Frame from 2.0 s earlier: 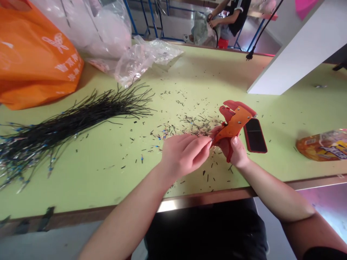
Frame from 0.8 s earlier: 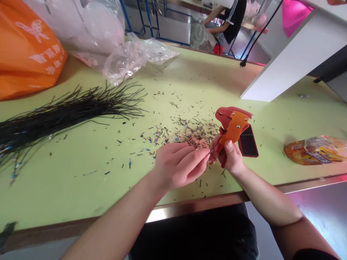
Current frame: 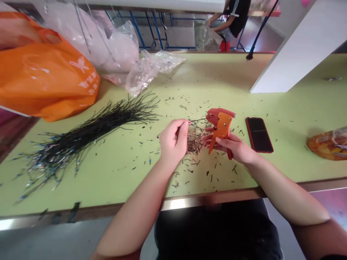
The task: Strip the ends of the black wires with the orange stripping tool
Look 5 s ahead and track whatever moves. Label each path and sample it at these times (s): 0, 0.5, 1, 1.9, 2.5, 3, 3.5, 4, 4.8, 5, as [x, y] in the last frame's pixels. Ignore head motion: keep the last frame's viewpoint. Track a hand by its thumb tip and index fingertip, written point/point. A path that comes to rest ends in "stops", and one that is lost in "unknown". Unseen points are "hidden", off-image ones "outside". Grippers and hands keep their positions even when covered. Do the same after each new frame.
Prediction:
orange wire stripping tool: [222, 126] [227, 127] [224, 130] [222, 130] [217, 133] [218, 134] [306, 116] [234, 124] [226, 126] [225, 126]
short black wire: [197, 121] [198, 120] [198, 123] [199, 123] [200, 128] [199, 129] [154, 103] [200, 125] [209, 134] [209, 134]
left hand: [186, 124]/[190, 124] [185, 123]/[190, 125] [186, 123]/[189, 124] [192, 126]/[193, 128] [194, 127]/[195, 131] [190, 128]/[192, 131] [152, 108]/[159, 116] [194, 130]/[194, 132] [204, 138]/[202, 146] [204, 138]/[202, 146]
right hand: [215, 138]/[207, 133] [221, 136]/[216, 144] [220, 142]/[215, 152] [214, 137]/[220, 152] [212, 141]/[213, 155] [212, 141]/[215, 158] [304, 118]/[271, 129] [232, 131]/[216, 137] [225, 131]/[211, 134] [224, 133]/[211, 136]

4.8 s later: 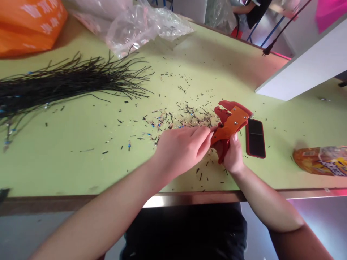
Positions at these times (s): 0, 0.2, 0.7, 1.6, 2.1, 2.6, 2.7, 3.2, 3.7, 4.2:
orange wire stripping tool: [233, 124] [231, 124] [232, 123] [226, 122] [227, 121] [248, 114] [246, 115] [241, 121] [232, 125] [225, 128]
short black wire: [213, 129] [213, 129] [213, 130] [213, 133] [213, 130] [218, 132] [217, 133] [213, 131] [205, 119] [203, 120]
left hand: [206, 134]/[201, 142] [206, 134]/[201, 142] [206, 134]/[200, 143] [206, 136]/[200, 147] [207, 135]/[205, 140] [209, 136]/[208, 142] [209, 136]/[209, 142] [205, 133]/[205, 137] [196, 119]/[198, 125] [194, 120]/[195, 124]
right hand: [231, 130]/[212, 130] [230, 132]/[210, 131] [229, 130]/[210, 129] [215, 131]/[216, 147] [231, 125]/[212, 140] [256, 111]/[234, 125] [256, 111]/[232, 126] [248, 126]/[218, 134] [250, 128]/[216, 148] [235, 132]/[215, 152]

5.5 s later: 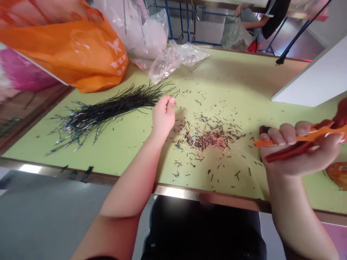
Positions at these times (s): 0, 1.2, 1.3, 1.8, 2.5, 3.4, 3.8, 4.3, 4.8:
orange wire stripping tool: [323, 133] [231, 129] [231, 129] [234, 129] [240, 127] [229, 130] [232, 130] [232, 130] [256, 120]
short black wire: [176, 96] [211, 119] [211, 119] [210, 120] [204, 114] [212, 122] [212, 122] [209, 120] [201, 112]
left hand: [175, 97]/[177, 108] [202, 120]/[203, 122] [203, 120]/[203, 122] [202, 120]/[204, 123] [197, 116]/[200, 116] [204, 123]/[208, 124] [205, 123]/[207, 124] [200, 121]/[207, 124] [196, 114]/[198, 115]
right hand: [330, 133]/[293, 137] [228, 135]/[220, 148] [227, 136]/[220, 149] [225, 137]/[222, 151] [244, 133]/[225, 143] [225, 140]/[219, 152] [225, 139]/[223, 153] [232, 139]/[221, 153] [259, 125]/[241, 137]

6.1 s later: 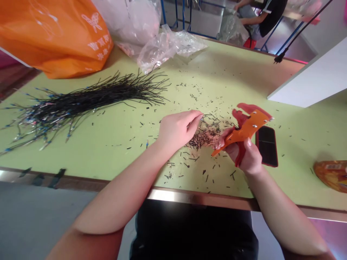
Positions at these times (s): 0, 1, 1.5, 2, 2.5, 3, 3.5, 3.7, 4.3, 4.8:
orange wire stripping tool: [248, 126] [231, 129] [239, 128] [240, 129] [242, 126] [231, 133] [229, 133] [229, 132] [226, 132] [223, 133]
short black wire: [206, 114] [215, 129] [221, 135] [223, 138] [222, 132] [214, 124] [209, 123] [209, 122] [209, 125] [207, 125]
left hand: [199, 116]/[201, 118] [207, 130]/[207, 134] [214, 137]/[214, 141] [217, 140]/[216, 144] [212, 134]/[215, 135] [207, 125]/[207, 129] [202, 125]/[205, 127] [203, 125]/[204, 127] [202, 126]/[202, 130] [202, 124]/[201, 129]
right hand: [247, 139]/[226, 138] [231, 137]/[212, 138] [238, 134]/[218, 140] [235, 137]/[220, 146] [246, 133]/[227, 148] [247, 132]/[218, 149] [240, 133]/[218, 151] [239, 133]/[218, 150] [226, 136]/[220, 153] [219, 138]/[218, 154]

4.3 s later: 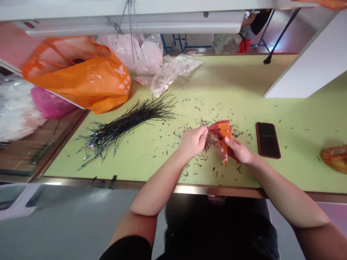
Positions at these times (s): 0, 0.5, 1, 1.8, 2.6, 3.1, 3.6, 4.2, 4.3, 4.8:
orange wire stripping tool: [224, 134] [223, 135] [288, 119] [230, 133] [233, 132] [235, 132] [234, 132] [232, 128] [230, 129] [227, 135]
short black wire: [211, 130] [210, 130] [182, 111] [217, 135] [220, 138] [220, 138] [220, 138] [214, 134] [210, 128] [211, 129]
left hand: [206, 131]/[206, 134] [205, 130]/[205, 134] [185, 117]/[193, 120] [210, 140]/[212, 142] [214, 143]/[213, 149] [214, 144]/[214, 149] [214, 144]/[214, 150] [209, 137]/[211, 141] [206, 133]/[208, 135] [207, 133]/[207, 137]
right hand: [224, 137]/[223, 151] [219, 139]/[222, 152] [274, 123]/[258, 134] [229, 140]/[216, 139] [229, 140]/[219, 143] [231, 139]/[220, 143] [229, 139]/[220, 144] [233, 130]/[223, 145] [235, 127]/[223, 144] [236, 133]/[221, 152]

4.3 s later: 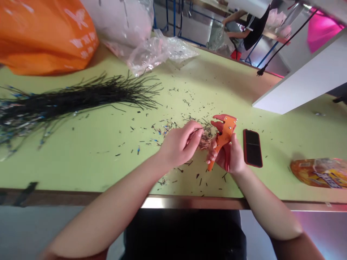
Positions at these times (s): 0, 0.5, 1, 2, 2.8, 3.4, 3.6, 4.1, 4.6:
orange wire stripping tool: [226, 132] [223, 140] [221, 141] [217, 138] [262, 138] [231, 137] [230, 136] [232, 136] [232, 136]
short black wire: [204, 128] [204, 129] [203, 130] [199, 130] [188, 120] [210, 135] [214, 138] [218, 142] [218, 144]
left hand: [199, 133]/[200, 136] [199, 133]/[198, 138] [196, 132]/[196, 136] [193, 131]/[193, 131] [180, 116]/[182, 122] [202, 138]/[204, 138] [205, 142]/[207, 142] [209, 149]/[214, 148] [209, 150]/[216, 150]
right hand: [233, 131]/[215, 148] [234, 138]/[212, 158] [230, 140]/[213, 160] [217, 141]/[213, 159] [268, 140]/[245, 151] [233, 145]/[211, 147] [230, 144]/[210, 147] [227, 143]/[212, 143] [226, 144]/[213, 153]

